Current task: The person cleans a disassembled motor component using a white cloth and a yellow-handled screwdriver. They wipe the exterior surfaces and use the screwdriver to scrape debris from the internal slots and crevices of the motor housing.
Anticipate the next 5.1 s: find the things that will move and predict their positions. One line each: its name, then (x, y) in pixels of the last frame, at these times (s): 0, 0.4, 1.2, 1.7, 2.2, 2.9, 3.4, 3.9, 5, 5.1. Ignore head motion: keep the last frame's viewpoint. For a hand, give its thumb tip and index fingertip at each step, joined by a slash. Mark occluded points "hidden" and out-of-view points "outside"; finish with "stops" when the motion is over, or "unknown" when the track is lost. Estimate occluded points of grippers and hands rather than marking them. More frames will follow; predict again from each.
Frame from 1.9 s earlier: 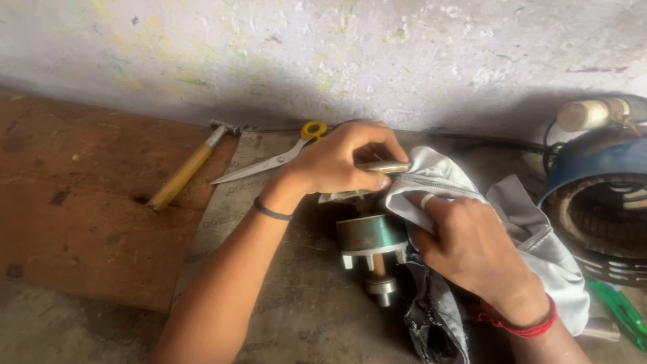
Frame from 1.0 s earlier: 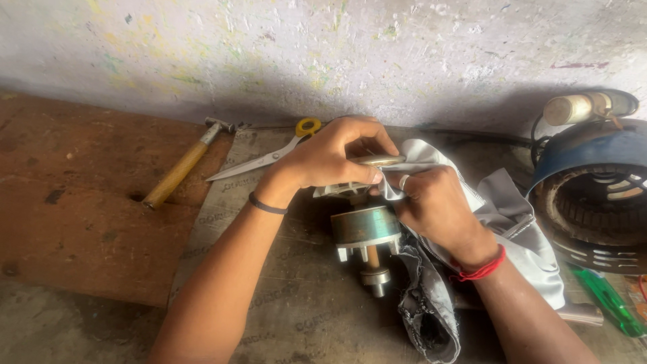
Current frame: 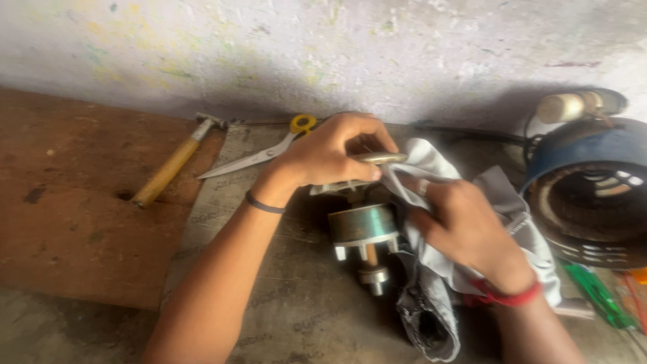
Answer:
white cloth: (485, 222) (484, 219) (485, 218) (489, 221) (493, 187) (473, 217) (483, 219) (495, 221) (492, 219) (466, 238)
right hand: (423, 213)/(405, 195) (423, 222)/(411, 194) (417, 209)/(392, 185) (398, 207)/(394, 204) (537, 164)/(522, 155) (406, 200)/(393, 195) (377, 190)/(387, 187) (422, 187)/(409, 180) (396, 183)/(405, 183) (419, 188)/(428, 190)

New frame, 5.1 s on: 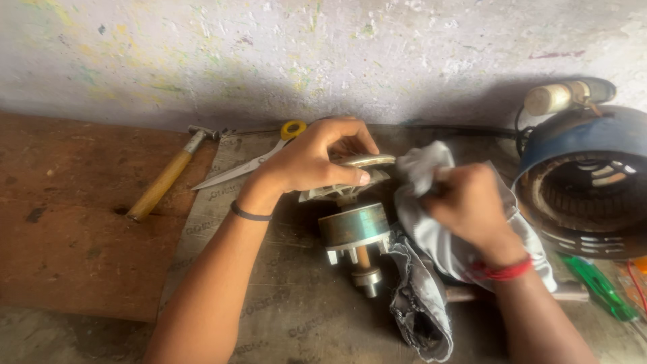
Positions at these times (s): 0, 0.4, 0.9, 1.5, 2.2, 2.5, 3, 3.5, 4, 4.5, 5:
motor rotor assembly with fan and pulley: (351, 209) (352, 210) (352, 210) (340, 214) (331, 213) (332, 212) (331, 211) (332, 208) (329, 204) (325, 204) (336, 208)
white cloth: (460, 235) (478, 214) (480, 218) (473, 227) (469, 226) (468, 222) (469, 194) (453, 236) (448, 246) (430, 249) (430, 249)
yellow-handled screwdriver: hidden hidden hidden hidden hidden hidden hidden hidden hidden (431, 190) (487, 140)
left hand: (366, 182)/(371, 160) (370, 181)/(373, 162) (369, 181)/(373, 164) (375, 182)/(374, 166) (359, 170)/(370, 157) (356, 169)/(366, 156) (352, 169)/(364, 153) (341, 149)/(350, 141) (309, 104)/(314, 125) (305, 107)/(306, 128) (308, 118)/(326, 133)
right hand: (411, 187)/(421, 188) (391, 199)/(382, 203) (391, 181)/(394, 199) (383, 209)/(380, 217) (368, 214)/(372, 209) (377, 211)/(383, 212) (540, 158)/(522, 155) (423, 216)/(421, 216) (418, 205)/(427, 187) (436, 193)/(452, 188) (474, 148)/(486, 144)

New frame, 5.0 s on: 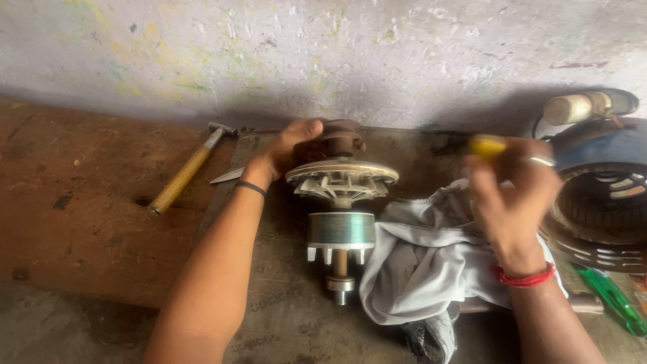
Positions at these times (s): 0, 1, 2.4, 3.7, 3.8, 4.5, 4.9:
yellow-handled screwdriver: (489, 149) (403, 272) (436, 220) (444, 216) (446, 214) (449, 236) (440, 236)
left hand: (318, 123)/(335, 138) (331, 144)/(352, 141) (349, 159)/(350, 137) (347, 152)/(347, 139) (346, 152)/(347, 139) (342, 151)/(346, 135) (340, 149)/(349, 129)
right hand: (477, 156)/(489, 153) (376, 234)/(373, 235) (393, 208)/(393, 204) (412, 204)/(409, 206) (411, 202)/(408, 204) (424, 218)/(420, 215) (407, 215)/(403, 216)

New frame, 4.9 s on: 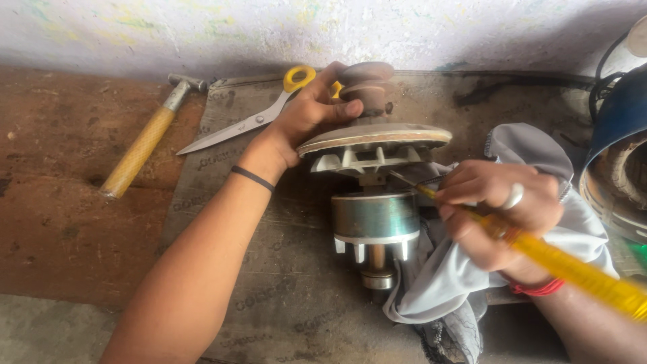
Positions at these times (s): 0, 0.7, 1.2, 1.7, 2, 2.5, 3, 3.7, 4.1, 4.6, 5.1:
motor rotor assembly with fan and pulley: (374, 191) (374, 194) (374, 194) (375, 195) (370, 196) (363, 195) (360, 195) (361, 195) (364, 194) (369, 194) (380, 195)
yellow-handled screwdriver: (516, 237) (516, 214) (516, 212) (524, 203) (520, 206) (501, 232) (502, 240) (503, 234) (508, 233) (521, 200) (515, 192)
left hand: (356, 108)/(365, 77) (359, 115)/(364, 83) (360, 115)/(359, 83) (366, 112)/(338, 73) (361, 113)/(364, 85) (355, 100)/(365, 74) (359, 106)/(370, 82) (359, 106)/(371, 84) (355, 108)/(376, 83) (360, 107)/(369, 81) (367, 107)/(366, 77)
right hand: (460, 203)/(456, 206) (461, 187)/(460, 191) (457, 189)/(458, 192) (469, 179)/(469, 183) (452, 186)/(450, 194) (449, 197)/(449, 205) (440, 205)/(443, 210) (441, 202)/(446, 209) (446, 197)/(446, 203) (460, 186)/(457, 190) (458, 182)/(458, 184)

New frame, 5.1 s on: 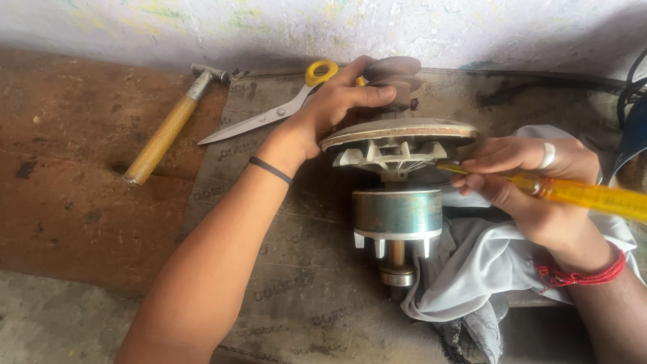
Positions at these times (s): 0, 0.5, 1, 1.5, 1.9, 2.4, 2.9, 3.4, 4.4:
yellow-handled screwdriver: (541, 188) (560, 173) (541, 213) (518, 240) (522, 220) (545, 200) (541, 212) (540, 204) (557, 187)
left hand: (389, 97)/(386, 67) (382, 97)/(396, 66) (386, 102)/(386, 61) (396, 101)/(383, 60) (393, 96)/(388, 63) (397, 100)/(395, 78) (396, 98)/(394, 75) (395, 101)/(394, 76) (390, 92)/(372, 58)
right hand: (481, 176)/(481, 178) (527, 168)/(523, 181) (491, 187)/(487, 192) (452, 197)/(450, 187) (458, 194)/(453, 184) (464, 181)/(458, 177) (467, 185)/(464, 190) (462, 183)/(459, 186) (477, 178)/(475, 169)

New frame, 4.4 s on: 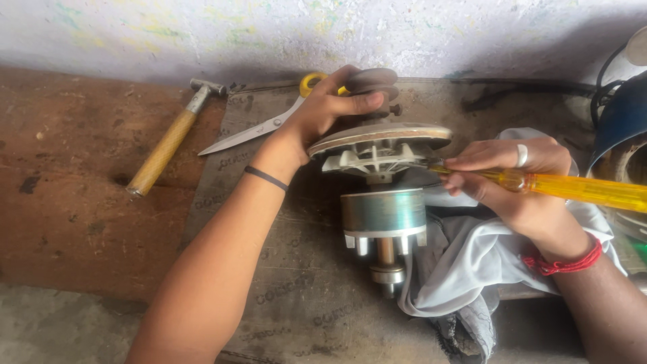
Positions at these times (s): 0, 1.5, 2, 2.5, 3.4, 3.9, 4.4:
motor rotor assembly with fan and pulley: (381, 189) (378, 190) (382, 188) (367, 190) (372, 190) (383, 190) (376, 189)
white cloth: (487, 243) (487, 243) (489, 238) (486, 232) (467, 249) (480, 245) (472, 243)
yellow-handled screwdriver: (528, 183) (541, 271) (549, 202) (569, 168) (497, 237) (527, 168) (509, 192)
left hand: (376, 102)/(361, 72) (375, 98)/(365, 72) (377, 100)/(378, 80) (355, 99)/(372, 82) (368, 101)/(373, 86) (378, 105)/(369, 90) (367, 102)/(371, 83)
right hand: (457, 178)/(454, 170) (493, 220)/(490, 230) (488, 180)/(483, 176) (508, 147)/(499, 155) (436, 205)/(432, 194) (462, 163)/(452, 164) (449, 177)/(440, 182)

